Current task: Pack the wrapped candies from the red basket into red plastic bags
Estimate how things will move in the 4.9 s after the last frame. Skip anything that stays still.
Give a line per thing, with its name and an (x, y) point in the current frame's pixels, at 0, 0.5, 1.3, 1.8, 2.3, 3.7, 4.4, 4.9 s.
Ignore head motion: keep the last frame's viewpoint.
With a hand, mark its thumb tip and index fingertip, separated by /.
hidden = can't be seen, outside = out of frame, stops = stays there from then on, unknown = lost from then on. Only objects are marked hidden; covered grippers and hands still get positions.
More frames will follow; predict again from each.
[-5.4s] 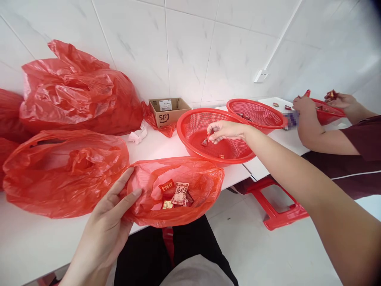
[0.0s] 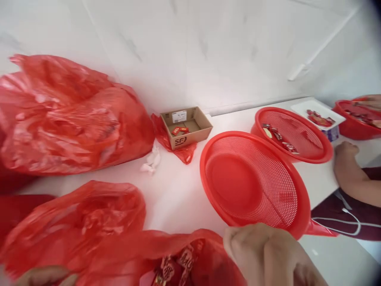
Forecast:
red plastic bag: (161, 261) outside outside outside (153, 266) outside (185, 254) outside
right hand: outside (224, 281)/outside unknown

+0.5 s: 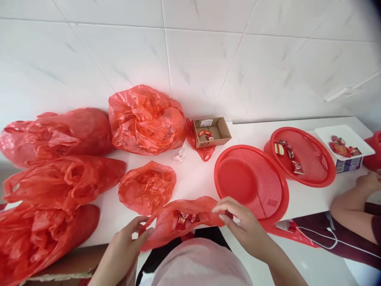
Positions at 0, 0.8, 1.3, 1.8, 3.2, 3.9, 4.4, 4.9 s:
red plastic bag: (182, 220) (184, 217) (184, 219) (188, 207) (193, 226) (204, 206) (196, 216) (198, 215)
left hand: (153, 226)/(152, 220) (181, 243)/(173, 212) (180, 208)/(183, 220) (183, 219)/(196, 218) (206, 232)/(208, 225) (208, 220)/(207, 215) (195, 219)/(195, 210) (196, 215)/(202, 211)
right hand: (221, 212)/(213, 215) (200, 228)/(197, 227) (189, 214)/(186, 212) (193, 200)/(182, 196) (186, 232)/(189, 241) (216, 214)/(210, 208) (209, 223)/(204, 220) (207, 217)/(203, 215)

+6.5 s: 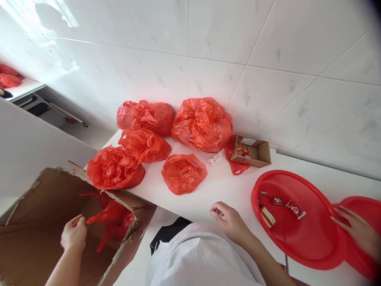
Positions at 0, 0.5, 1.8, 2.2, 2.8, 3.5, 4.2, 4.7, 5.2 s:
red plastic bag: hidden hidden hidden hidden (216, 187) (240, 193) (231, 198) (222, 211) (222, 199)
red bag of spare plastic bags: (184, 173) (185, 171) (173, 172) (201, 181) (185, 170) (189, 177) stops
left hand: (85, 217)/(83, 219) (186, 168)/(187, 166) unknown
right hand: (214, 212)/(212, 216) (228, 212)/(225, 215) (200, 183)/(200, 181) (231, 180)/(225, 176) (223, 161)/(218, 154) (255, 190)/(257, 199) (267, 195)/(268, 197) (262, 213)/(258, 205) (263, 201)/(261, 196)

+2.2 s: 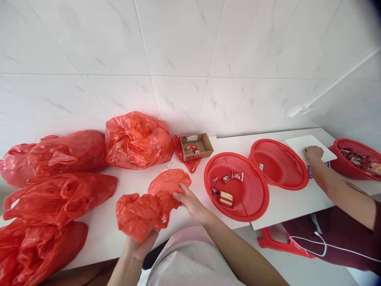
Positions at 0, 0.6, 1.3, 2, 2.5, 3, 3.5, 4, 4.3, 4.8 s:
red plastic bag: hidden (166, 205) (185, 200) (184, 206) (179, 225) (183, 208) (179, 205) (186, 207) (181, 208) (181, 210)
red bag of spare plastic bags: (149, 207) (129, 204) (139, 206) stops
small dark wrapped candy: (215, 192) (215, 192) (215, 192) (215, 192) (215, 192) (216, 187) (217, 182) (212, 176) (185, 202) (192, 204)
left hand: (145, 206)/(143, 209) (142, 204)/(144, 203) (165, 205)/(160, 198) (161, 218)/(157, 202) (156, 213)/(155, 211) (163, 218)/(163, 201) (161, 223)/(160, 204) (171, 223)/(171, 202) (171, 220)/(166, 198) (165, 221)/(158, 199)
right hand: (175, 191)/(172, 188) (154, 179)/(152, 172) (197, 189)/(201, 196) (207, 188)/(211, 188) (211, 204)/(208, 198) (216, 189)/(214, 184) (215, 185)/(216, 178) (208, 178)/(207, 177) (179, 207)/(182, 207) (196, 209)/(190, 200)

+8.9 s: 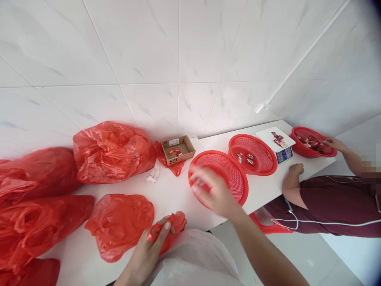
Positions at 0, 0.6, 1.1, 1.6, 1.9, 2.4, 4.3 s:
red plastic bag: (171, 228) (159, 229) (162, 226) (159, 225) (173, 248) (174, 245) hidden
left hand: (169, 224)/(172, 237) (158, 236)/(168, 233) (152, 226)/(159, 213) (146, 252)/(157, 255) (171, 231)/(175, 228) (170, 234)/(175, 224) unknown
right hand: (199, 188)/(193, 174) (164, 211)/(153, 206) (162, 213)/(163, 218) (172, 188)/(173, 192) (156, 233)/(158, 235) (177, 222)/(179, 219) (173, 220)/(176, 223)

